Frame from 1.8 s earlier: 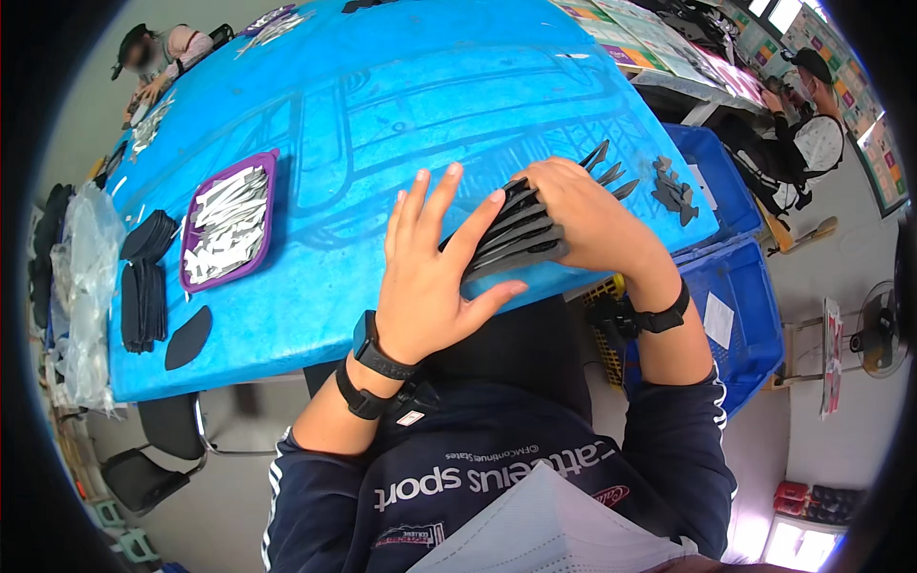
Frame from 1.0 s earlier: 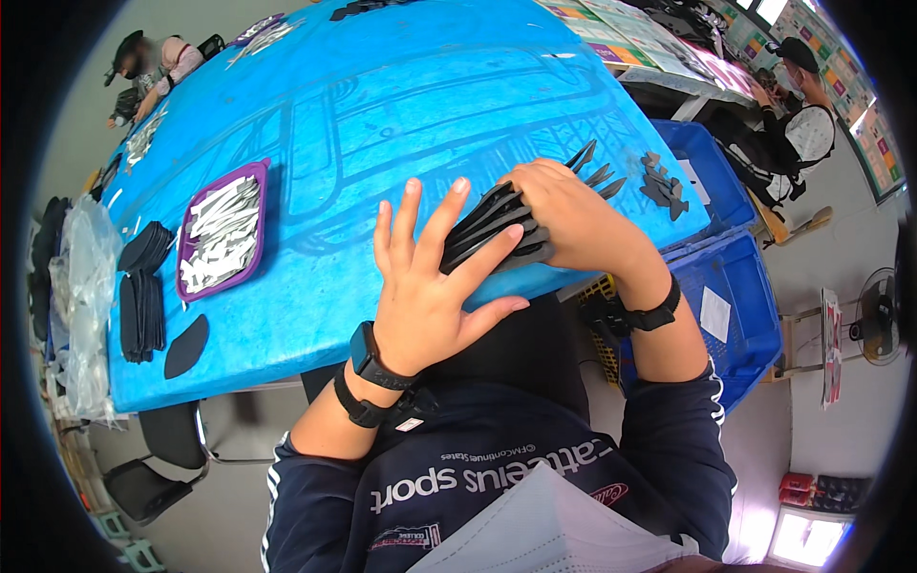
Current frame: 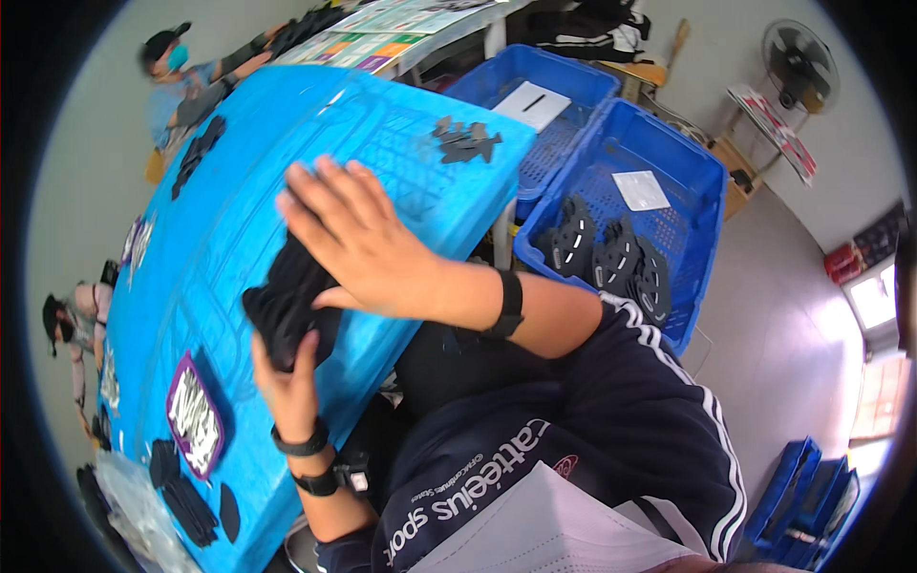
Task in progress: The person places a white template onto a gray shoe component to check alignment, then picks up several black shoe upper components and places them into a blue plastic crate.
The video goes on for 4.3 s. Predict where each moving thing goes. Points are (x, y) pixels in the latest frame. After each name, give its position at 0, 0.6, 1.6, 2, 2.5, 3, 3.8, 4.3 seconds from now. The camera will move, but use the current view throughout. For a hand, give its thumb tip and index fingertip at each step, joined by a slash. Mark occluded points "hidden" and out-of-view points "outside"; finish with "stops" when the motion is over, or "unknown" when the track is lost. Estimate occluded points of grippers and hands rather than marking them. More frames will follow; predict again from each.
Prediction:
stack of black shoe uppers: (298, 286) (429, 273) (590, 236) (570, 234) (574, 237) stops
left hand: (309, 336)/(278, 310) (425, 351)/(404, 319) (304, 436)/(268, 400) (309, 441)/(271, 407) (315, 455)/(282, 420) (269, 401)/(291, 383) (255, 409)/(274, 403) (293, 424)/(277, 412)
right hand: (328, 305)/(305, 204) (436, 310)/(439, 259) (600, 222)/(601, 219) (576, 229)/(573, 239) (590, 228)/(595, 234) (433, 420)/(402, 401) (597, 121)/(629, 106) (593, 0)/(648, 43)

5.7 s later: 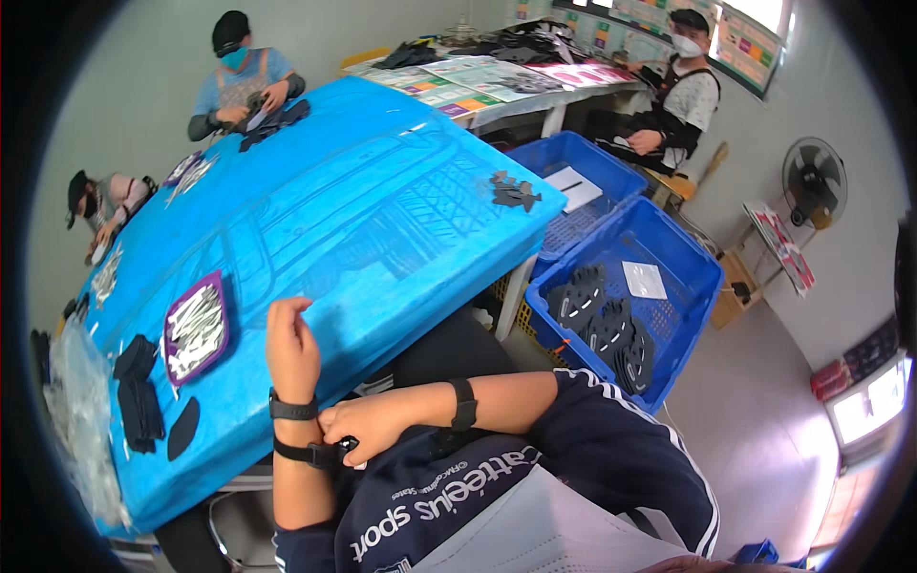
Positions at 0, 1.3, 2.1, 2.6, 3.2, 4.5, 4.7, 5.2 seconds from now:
black strap camera with cable: (330, 454) (385, 494) (387, 433) (392, 433) (374, 432) (363, 432) (348, 426) (390, 388)
left hand: (296, 320)/(304, 306) (388, 397)/(385, 378) (391, 466)/(384, 423) (421, 464)/(413, 408) (406, 447)/(405, 406) (388, 445)/(387, 408) (378, 439)/(372, 395) (421, 385)/(409, 357)
right hand: (355, 463)/(334, 449) (401, 457)/(373, 466) (405, 417)/(395, 418) (402, 413)/(383, 404) (599, 279)/(588, 258) (712, 217)/(726, 232) (575, 273)/(626, 259) (342, 190)/(327, 220)

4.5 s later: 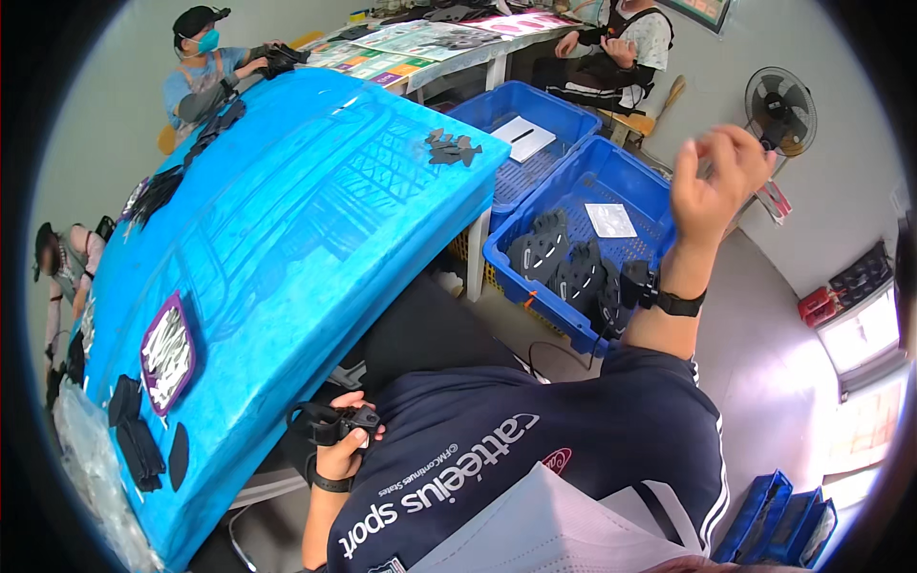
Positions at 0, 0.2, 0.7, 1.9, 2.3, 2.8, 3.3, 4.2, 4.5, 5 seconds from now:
black strap camera with cable: (338, 423) (318, 421) (337, 382) (228, 307) stops
black strap camera with cable: hidden hidden hidden hidden (432, 359) (437, 366) (417, 368) (396, 384) (387, 376) (346, 359)
left hand: (360, 433)/(355, 394) (347, 430)/(334, 385) (363, 371)/(346, 344) (303, 304)/(263, 289) (452, 380)/(430, 358) (448, 387)/(442, 374) (418, 377)/(418, 378) (393, 392)/(393, 387) (384, 380)/(383, 379) (337, 356)/(344, 363)
right hand: (664, 143)/(684, 159) (512, 224)/(572, 200) (252, 187)/(245, 220) (341, 198)/(332, 210) (334, 228)/(326, 243) (326, 257)/(324, 273) (340, 332)/(338, 345) (368, 336)/(344, 331) (355, 342)/(338, 325) (411, 408)/(365, 386)

